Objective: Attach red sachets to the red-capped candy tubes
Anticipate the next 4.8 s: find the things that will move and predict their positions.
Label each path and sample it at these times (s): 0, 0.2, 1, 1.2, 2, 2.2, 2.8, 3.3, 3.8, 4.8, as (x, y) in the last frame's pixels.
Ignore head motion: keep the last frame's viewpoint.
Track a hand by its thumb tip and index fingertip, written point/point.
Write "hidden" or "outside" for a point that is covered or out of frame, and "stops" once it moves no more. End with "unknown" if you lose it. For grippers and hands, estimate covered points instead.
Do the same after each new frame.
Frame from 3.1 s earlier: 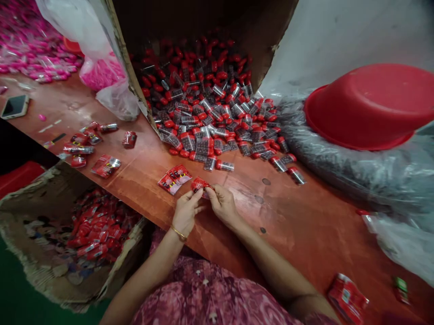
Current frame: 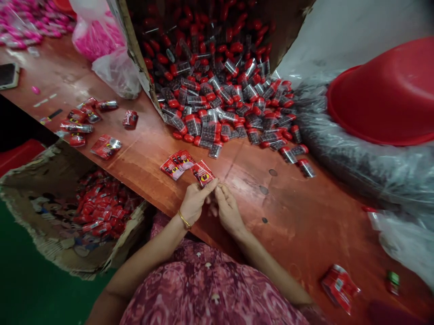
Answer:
red printed sachet: (184, 160) (184, 160) (184, 160) (184, 160) (184, 160) (184, 160) (191, 170) (202, 182) (189, 180) (197, 182)
red-capped candy tube: (215, 150) (215, 150) (215, 150) (215, 150) (215, 150) (215, 150) (215, 150) (215, 150) (215, 150) (225, 188)
right hand: (217, 188)/(210, 190) (214, 193)/(212, 192) (236, 98)/(250, 89) (233, 117)/(243, 106) (216, 180)/(214, 174) (213, 181)/(211, 176) (223, 173)/(221, 169) (210, 181)/(210, 193) (199, 174)/(200, 186) (224, 191)/(228, 181)

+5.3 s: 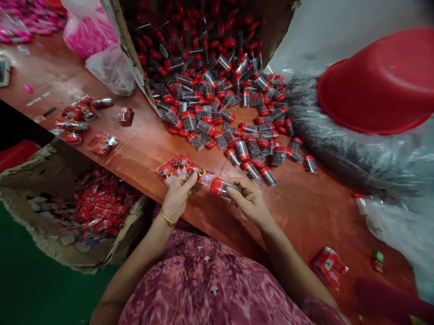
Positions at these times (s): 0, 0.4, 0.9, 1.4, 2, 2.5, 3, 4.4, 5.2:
red printed sachet: (201, 176) (201, 176) (205, 168) (202, 161) (199, 166) (199, 170) hidden hidden hidden
red-capped candy tube: (222, 188) (217, 188) (221, 179) (213, 169) (203, 175) (206, 174) hidden hidden hidden
red printed sachet: hidden hidden hidden hidden hidden hidden (186, 164) (217, 175) (204, 177)
red-capped candy tube: (251, 171) (251, 171) (251, 171) (251, 171) (251, 171) (251, 171) (241, 172) hidden (233, 179)
left hand: (200, 174)/(199, 179) (204, 178)/(203, 178) (218, 181)/(213, 179) (215, 172)/(212, 181) (209, 172)/(211, 181) (209, 175)/(211, 182) (108, 188)/(99, 192) (214, 182)/(213, 193) (207, 176)/(203, 181)
right hand: (228, 188)/(225, 187) (220, 188)/(219, 187) (222, 179)/(220, 180) (216, 173)/(216, 174) (212, 180)/(210, 178) (202, 184)/(210, 184) (243, 173)/(242, 166) (216, 184)/(217, 188) (231, 180)/(236, 172)

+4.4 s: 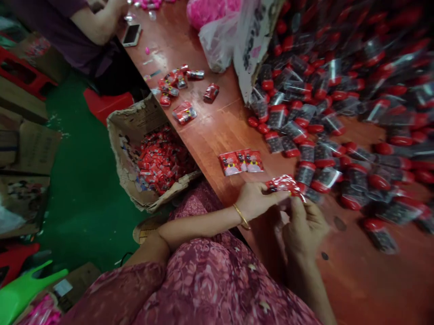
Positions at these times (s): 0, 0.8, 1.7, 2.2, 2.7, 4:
red printed sachet: (286, 186) (267, 180) (264, 181) (265, 178) (266, 175) (258, 166)
red-capped candy tube: hidden (308, 199) (295, 207) (290, 201) (282, 194) (272, 181)
left hand: (288, 193)/(278, 204) (286, 183)/(273, 186) (276, 178)/(268, 184) (287, 187)/(277, 185) (283, 189)/(276, 187) (277, 172)/(273, 178)
right hand: (293, 197)/(287, 201) (302, 200)/(311, 193) (290, 216)/(288, 195) (283, 208)/(291, 192) (280, 203)/(284, 193) (273, 193)/(269, 194)

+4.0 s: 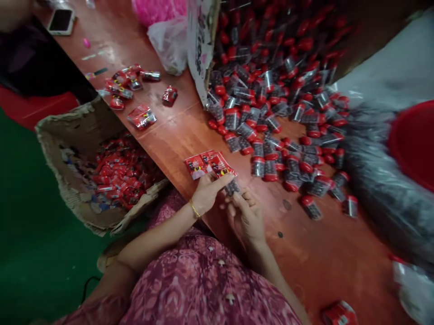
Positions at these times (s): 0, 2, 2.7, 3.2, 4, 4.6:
red printed sachet: hidden (216, 161) (219, 159) (229, 154) (239, 153) (241, 159)
red-capped candy tube: (258, 166) (254, 166) (252, 182) (258, 182) stops
left hand: (234, 174)/(232, 180) (129, 182)/(120, 186) (222, 159)/(221, 156) (225, 157)/(222, 145) (235, 152)/(225, 166) (232, 161)/(230, 160)
right hand: (234, 194)/(232, 195) (253, 170)/(258, 163) (254, 191)/(257, 182) (238, 155)/(231, 167) (252, 157)/(243, 168) (253, 166)/(242, 171)

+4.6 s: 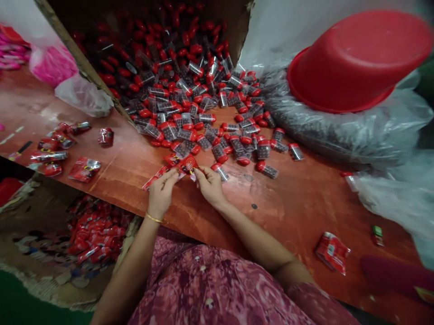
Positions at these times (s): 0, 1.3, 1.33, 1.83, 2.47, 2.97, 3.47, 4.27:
red printed sachet: (188, 165) (194, 180) (193, 179) (187, 179) (169, 183) (152, 194) hidden hidden
red-capped candy tube: (220, 172) (214, 189) (213, 189) (203, 187) (182, 192) (158, 196) hidden hidden
red-capped candy tube: (220, 153) (220, 153) (220, 153) (220, 153) (220, 153) (220, 153) (218, 169) (221, 175)
left hand: (176, 172)/(180, 169) (196, 178)/(194, 183) (197, 179)/(195, 183) (198, 179)/(200, 184) (180, 183)/(182, 182) (165, 197)/(168, 195) (109, 215)/(107, 212) (180, 163)/(182, 158)
right hand: (195, 167)/(193, 174) (211, 193)/(211, 192) (210, 193)/(210, 192) (198, 191)/(198, 191) (183, 196)/(184, 197) (168, 201)/(174, 197) (221, 176)/(215, 168) (201, 173)/(199, 165)

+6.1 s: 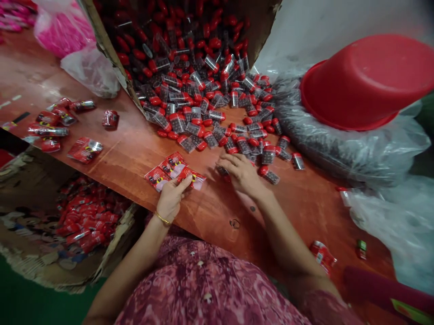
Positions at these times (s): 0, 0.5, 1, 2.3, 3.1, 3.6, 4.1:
red printed sachet: (192, 178) (189, 177) (194, 180) (189, 172) (156, 180) hidden hidden
red-capped candy tube: (223, 169) (227, 179) (224, 195) (199, 189) (160, 186) hidden hidden
red-capped candy tube: hidden hidden hidden hidden hidden (220, 166) (215, 179)
left hand: (196, 177)/(192, 179) (194, 176)/(190, 179) (198, 178)/(194, 181) (202, 180)/(204, 183) (168, 187)/(172, 189) unknown
right hand: (223, 172)/(212, 168) (230, 185)/(231, 178) (231, 191)/(227, 209) (206, 184)/(202, 198) (189, 176)/(191, 185) (227, 175)/(217, 166) (217, 187)/(214, 181)

